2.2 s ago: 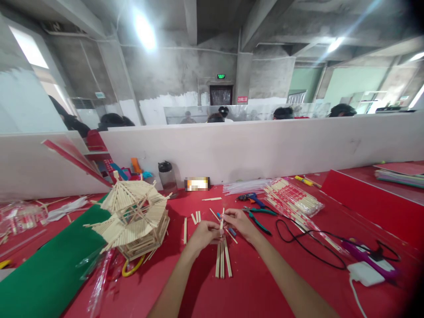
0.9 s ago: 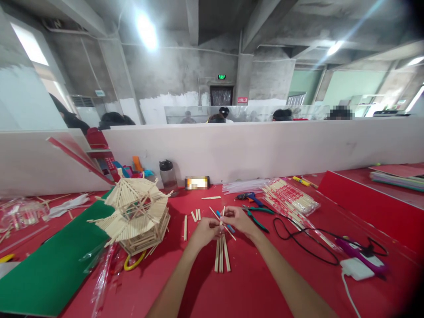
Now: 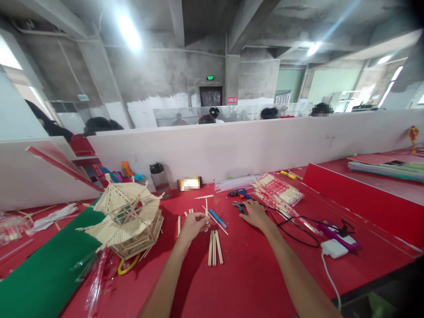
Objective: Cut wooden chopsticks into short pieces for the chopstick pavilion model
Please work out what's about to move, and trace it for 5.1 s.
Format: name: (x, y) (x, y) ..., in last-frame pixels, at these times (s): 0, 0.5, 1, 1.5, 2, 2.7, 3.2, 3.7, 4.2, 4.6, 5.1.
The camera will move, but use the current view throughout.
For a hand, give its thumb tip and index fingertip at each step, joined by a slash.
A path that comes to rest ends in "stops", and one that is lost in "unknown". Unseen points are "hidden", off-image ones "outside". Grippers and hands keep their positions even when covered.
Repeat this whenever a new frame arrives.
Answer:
green-handled cutting pliers: (241, 208) (240, 208) (244, 209) (243, 208) (242, 208) (241, 210) (233, 214) (228, 219) stops
wooden chopstick: (207, 208) (207, 208) (208, 208) (207, 208) (207, 208) (207, 209) (208, 208) (213, 211) (214, 214) stops
short chopstick piece: (206, 215) (207, 215) (207, 214) (207, 214) (207, 214) (207, 214) (208, 214) (212, 218) (213, 220) stops
left hand: (211, 216)/(209, 221) (213, 216)/(209, 220) (212, 216)/(210, 221) (212, 216)/(208, 220) (212, 216)/(209, 219) (211, 215)/(208, 220) (212, 215)/(212, 219) (217, 220)/(215, 224) (219, 223)/(216, 226) stops
right hand: (242, 214)/(243, 204) (240, 210)/(242, 205) (248, 194)/(237, 196) (243, 196)/(238, 197) (246, 196)/(240, 199) (237, 202)/(234, 199) (231, 222)/(227, 218) (227, 227)/(221, 217) (226, 228)/(221, 220) (228, 229)/(221, 220) (229, 231)/(225, 229)

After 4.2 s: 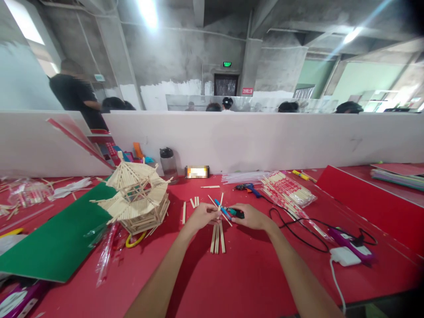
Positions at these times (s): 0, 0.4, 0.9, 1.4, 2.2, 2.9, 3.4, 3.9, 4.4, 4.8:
green-handled cutting pliers: (234, 212) (234, 213) (234, 214) (227, 206) (228, 209) (228, 209) (228, 208) (233, 202) (234, 200) (232, 204)
wooden chopstick: (221, 204) (221, 205) (221, 206) (214, 202) (215, 204) (215, 204) (215, 204) (223, 194) stops
short chopstick piece: (219, 210) (219, 211) (219, 213) (213, 209) (215, 211) (215, 211) (215, 211) (208, 204) hidden hidden
left hand: (224, 213)/(221, 216) (224, 214)/(221, 218) (224, 216)/(222, 219) (218, 209)/(216, 212) (219, 209)/(218, 212) (219, 209)/(218, 213) (219, 209)/(218, 213) (214, 205)/(211, 209) (206, 212)/(205, 211) (207, 203)/(209, 201)
right hand: (231, 220)/(226, 210) (233, 220)/(226, 211) (234, 222)/(229, 220) (227, 213)/(227, 215) (230, 213)/(228, 217) (230, 213)/(227, 217) (229, 215)/(229, 217) (232, 209)/(229, 207) (232, 205)/(229, 198) (229, 209)/(226, 203)

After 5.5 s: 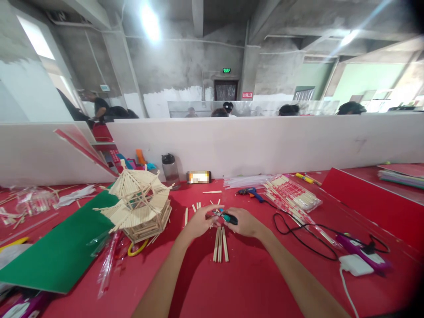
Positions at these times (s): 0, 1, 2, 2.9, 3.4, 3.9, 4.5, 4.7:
green-handled cutting pliers: (227, 217) (226, 214) (221, 216) (220, 216) (243, 204) (252, 212) stops
wooden chopstick: (217, 208) (217, 205) (214, 204) (210, 201) (204, 205) (212, 207) (216, 211) (216, 211)
left hand: (220, 218)/(224, 207) (217, 215)/(223, 205) (213, 204)/(217, 209) (210, 201)/(212, 210) (207, 202)/(208, 207) (215, 206)/(212, 208) (217, 208)/(217, 210) (211, 205)/(211, 209)
right hand: (226, 223)/(223, 216) (225, 219)/(223, 213) (219, 220)/(220, 216) (218, 219)/(220, 216) (241, 207)/(247, 203) (217, 214)/(216, 209) (216, 217)/(217, 218) (219, 210)/(221, 211)

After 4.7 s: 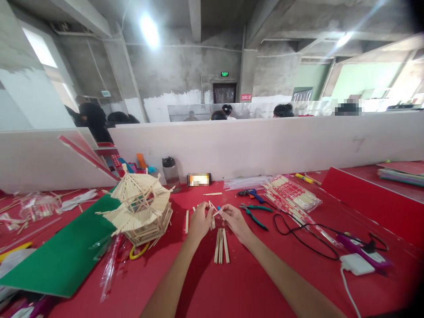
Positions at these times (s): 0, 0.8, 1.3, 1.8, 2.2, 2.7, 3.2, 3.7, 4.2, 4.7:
left hand: (212, 207)/(212, 211) (217, 211)/(219, 211) (216, 213)/(216, 215) (216, 213)/(217, 216) (216, 210)/(218, 212) (215, 214)/(217, 216) (215, 214)/(218, 215) (217, 211)/(218, 213) (216, 211)/(217, 214) (219, 213)/(216, 220)

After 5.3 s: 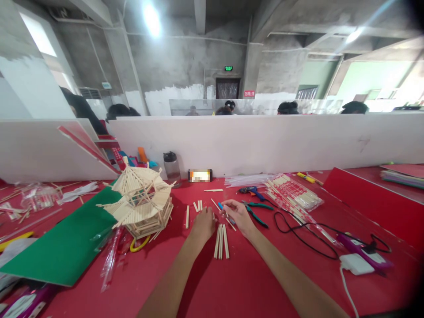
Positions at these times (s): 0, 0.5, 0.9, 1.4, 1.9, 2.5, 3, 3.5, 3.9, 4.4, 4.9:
left hand: (213, 219)/(212, 216) (212, 219)/(213, 222) (211, 221)/(213, 220) (210, 223)/(214, 221) (218, 213)/(218, 216) (218, 218)/(217, 220) (220, 217)/(219, 220) (221, 218)/(221, 220) (222, 219)/(220, 221) (221, 218)/(220, 220) (222, 220)/(222, 211)
right hand: (225, 207)/(223, 205) (221, 212)/(220, 211) (223, 213)/(220, 213) (224, 214)/(221, 213) (223, 213)/(220, 211) (221, 215)/(218, 212) stops

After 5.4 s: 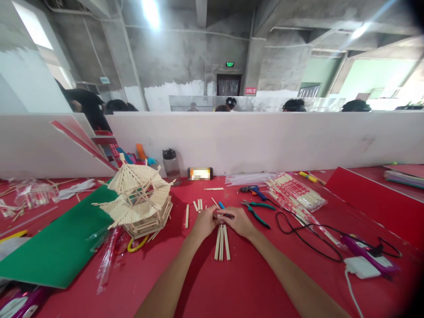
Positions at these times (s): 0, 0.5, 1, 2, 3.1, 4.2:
left hand: (222, 220)/(222, 214) (221, 222)/(223, 213) (221, 222)/(225, 210) (221, 222)/(225, 210) (222, 221)/(224, 210) (205, 211)/(204, 213)

